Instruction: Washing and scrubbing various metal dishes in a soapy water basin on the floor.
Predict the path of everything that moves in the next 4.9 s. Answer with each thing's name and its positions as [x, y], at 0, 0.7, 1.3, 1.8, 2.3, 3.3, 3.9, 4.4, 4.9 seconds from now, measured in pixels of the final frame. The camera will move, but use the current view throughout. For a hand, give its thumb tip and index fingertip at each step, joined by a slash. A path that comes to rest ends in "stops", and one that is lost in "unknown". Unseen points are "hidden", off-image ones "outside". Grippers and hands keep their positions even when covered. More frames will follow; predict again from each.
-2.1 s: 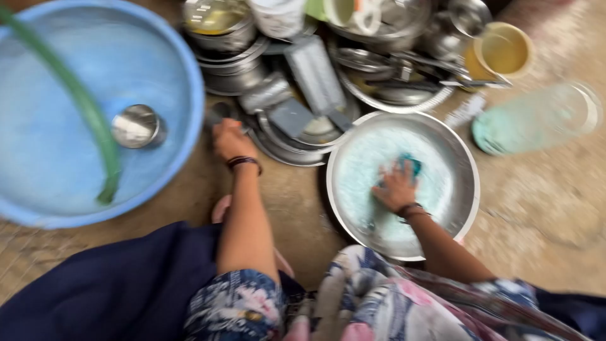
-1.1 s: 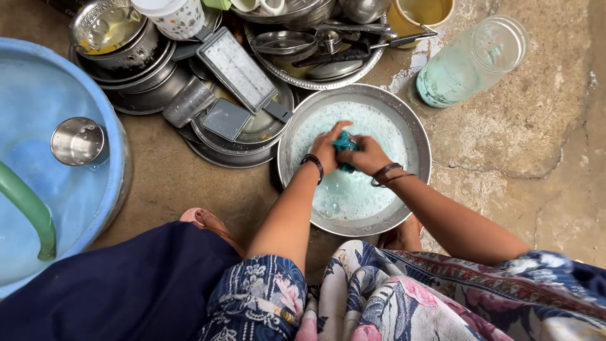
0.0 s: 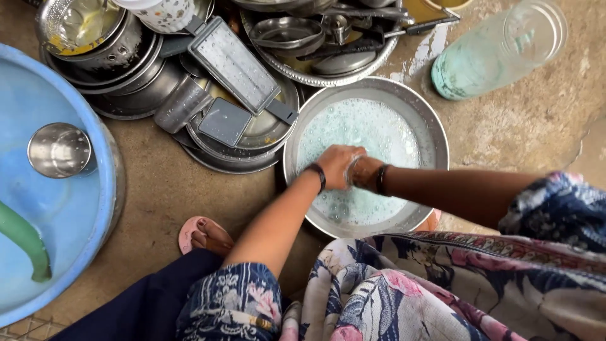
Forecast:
steel tumbler: [352, 170] [354, 182] [359, 175] [351, 178] [354, 176] [361, 171] [362, 170] [358, 172] [346, 148]
left hand: [351, 186]/[367, 157] [351, 197]/[364, 175] [357, 191]/[368, 170] [348, 184]/[360, 166] [347, 181]/[361, 167] [355, 174]/[372, 161] [353, 181]/[372, 161] [354, 184]/[369, 165] [357, 159]/[343, 129]
right hand: [363, 180]/[358, 178] [367, 192]/[363, 190] [365, 191]/[358, 190] [363, 188]/[352, 184] [345, 189]/[350, 191] [365, 185]/[356, 183] [357, 187]/[346, 180] [357, 178]/[344, 174] [360, 146]/[366, 144]

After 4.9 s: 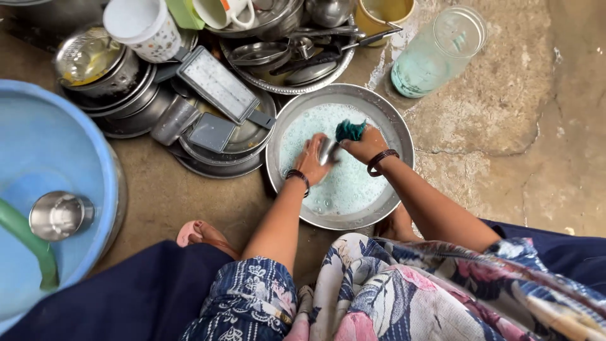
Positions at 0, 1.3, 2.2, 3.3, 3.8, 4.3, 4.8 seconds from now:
teal scrubbing cloth: [349, 131] [341, 137] [350, 159] [321, 178] [343, 167] [361, 158] hidden
steel tumbler: [327, 151] [289, 120] [23, 196] stops
steel tumbler: [175, 121] [175, 121] [188, 120] [324, 163] [329, 176] [337, 171] [333, 171]
left hand: [339, 161]/[324, 132] [270, 116]/[277, 114] [203, 141]/[174, 111] [322, 179]/[327, 149] [332, 188]/[342, 165] [332, 187]/[353, 154] [330, 177]/[347, 163]
right hand: [341, 147]/[347, 146] [339, 151]/[347, 114] [339, 182]/[339, 148] [317, 181]/[318, 171] [342, 192]/[340, 191] [355, 179]/[348, 178] [344, 189]/[340, 182]

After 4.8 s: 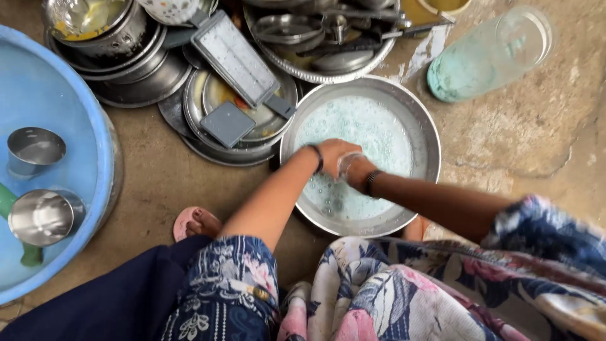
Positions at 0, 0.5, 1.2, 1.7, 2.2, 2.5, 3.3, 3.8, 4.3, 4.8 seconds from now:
teal scrubbing cloth: hidden hidden hidden hidden hidden hidden [374, 122] [370, 122] [362, 119] [356, 153]
steel tumbler: [347, 164] [352, 157] [348, 162] [353, 169] [358, 171] [355, 164] [348, 150] [357, 119] [336, 130] [93, 51]
left hand: [343, 170]/[363, 157] [339, 166]/[361, 145] [339, 174]/[355, 147] [343, 181]/[364, 159] [349, 183]/[376, 154] [349, 171]/[368, 156] [348, 147]/[347, 127] [342, 118]/[348, 117] [315, 126]/[321, 123] [133, 71]/[140, 68]
right hand: [354, 183]/[351, 176] [343, 177]/[342, 176] [333, 184]/[336, 184] [353, 189]/[350, 184] [358, 181]/[359, 180] [351, 181]/[351, 181] [372, 135]/[391, 123] [356, 145]/[362, 108] [346, 135]/[378, 110] [345, 172]/[357, 140]

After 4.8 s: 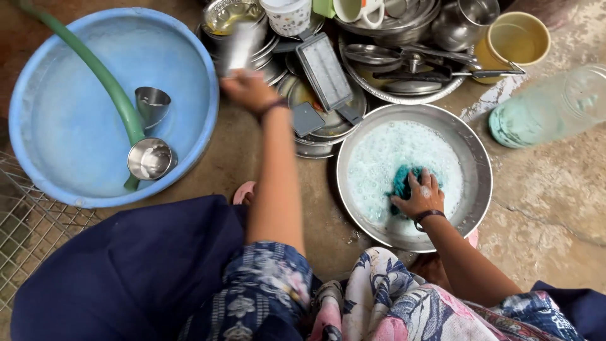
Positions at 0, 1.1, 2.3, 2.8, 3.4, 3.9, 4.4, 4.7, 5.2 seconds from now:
teal scrubbing cloth: [407, 183] [404, 184] [393, 161] [410, 153] [396, 160] [385, 184] [409, 175] [393, 158] [392, 162]
steel tumbler: [238, 50] [158, 100] stops
small gray rectangular plastic piece: [306, 118] [351, 110] [384, 161] [399, 167] [391, 147] [375, 169] [381, 166] [391, 168] [389, 157]
left hand: [236, 71]/[240, 69] [343, 111]/[333, 89] [383, 174]/[391, 168] [393, 171]/[398, 152] [386, 155]/[380, 143] [370, 145]/[372, 141] [359, 140]/[374, 141] [373, 146]/[390, 142] [367, 138]/[376, 128]
right hand: [392, 199]/[410, 171] [404, 194]/[407, 172] [393, 167]/[388, 154] [411, 154]/[413, 147] [393, 174]/[395, 154] [384, 176]/[380, 166] [407, 177]/[413, 164] [398, 168]/[400, 155] [399, 173]/[396, 167]

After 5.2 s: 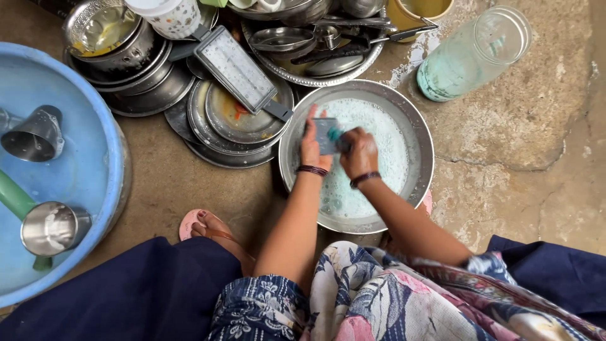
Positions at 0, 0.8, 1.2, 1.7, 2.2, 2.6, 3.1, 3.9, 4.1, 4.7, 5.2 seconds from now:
teal scrubbing cloth: [336, 137] [353, 121] [351, 127] [345, 152] [348, 159] [343, 161] [335, 142] [359, 142] [334, 132] [357, 129] [350, 159]
small gray rectangular plastic piece: [326, 135] [343, 139] [337, 134] [160, 83] [65, 187] stops
small shallow steel dish: [282, 39] [282, 39] [282, 39] [282, 39] [282, 39] [299, 45] [325, 145] [346, 150] [333, 147] [337, 137] [324, 137]
left hand: [305, 119]/[314, 105] [342, 149]/[345, 134] [337, 145]/[339, 138] [179, 90]/[160, 88] [258, 65]/[231, 39] [294, 55]/[292, 48] [313, 146]/[310, 131] [341, 170]/[345, 141] [342, 161]/[347, 148] [341, 150]/[336, 126] [304, 132]/[305, 128]
right hand: [346, 146]/[341, 142] [355, 128]/[352, 116] [350, 131]/[357, 124] [339, 168]/[333, 147] [338, 172]/[339, 151] [337, 176]/[334, 151] [335, 146]/[333, 132] [366, 126]/[368, 125] [337, 139]/[333, 128] [371, 110]/[374, 102] [362, 139]/[354, 134]

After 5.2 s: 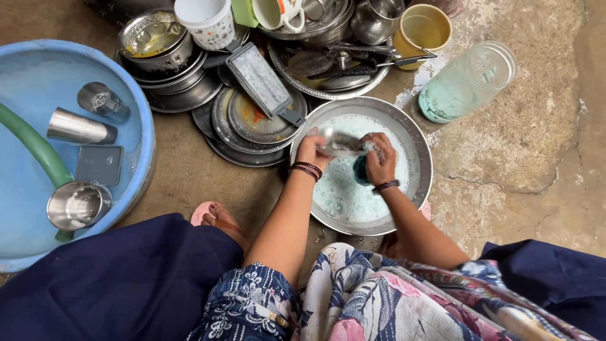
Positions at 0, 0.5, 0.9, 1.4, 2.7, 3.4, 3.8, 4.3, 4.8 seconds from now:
teal scrubbing cloth: [364, 165] [333, 140] [351, 133] [336, 162] [282, 136] [361, 156] [360, 163] [364, 147] [338, 136]
small shallow steel dish: [340, 143] [344, 138] [342, 143] [335, 134] [84, 152] [17, 198] hidden hidden hidden
small dull steel lid: [310, 63] [310, 63] [310, 63] [310, 63] [310, 63] [310, 63] [317, 65] [331, 140] [338, 143]
left hand: [321, 139]/[321, 136] [317, 126]/[323, 127] [335, 132]/[340, 124] [319, 125]/[324, 122] [97, 144]/[116, 135] [292, 85]/[292, 65] [323, 80]/[323, 73] [329, 148]/[323, 128] [330, 144]/[330, 135]
right hand: [376, 147]/[369, 142] [335, 158]/[336, 135] [352, 152]/[354, 131] [347, 174]/[339, 160] [293, 145]/[276, 132] [359, 165]/[366, 148] [343, 178]/[349, 154] [366, 145]/[363, 136] [344, 154]/[339, 133]

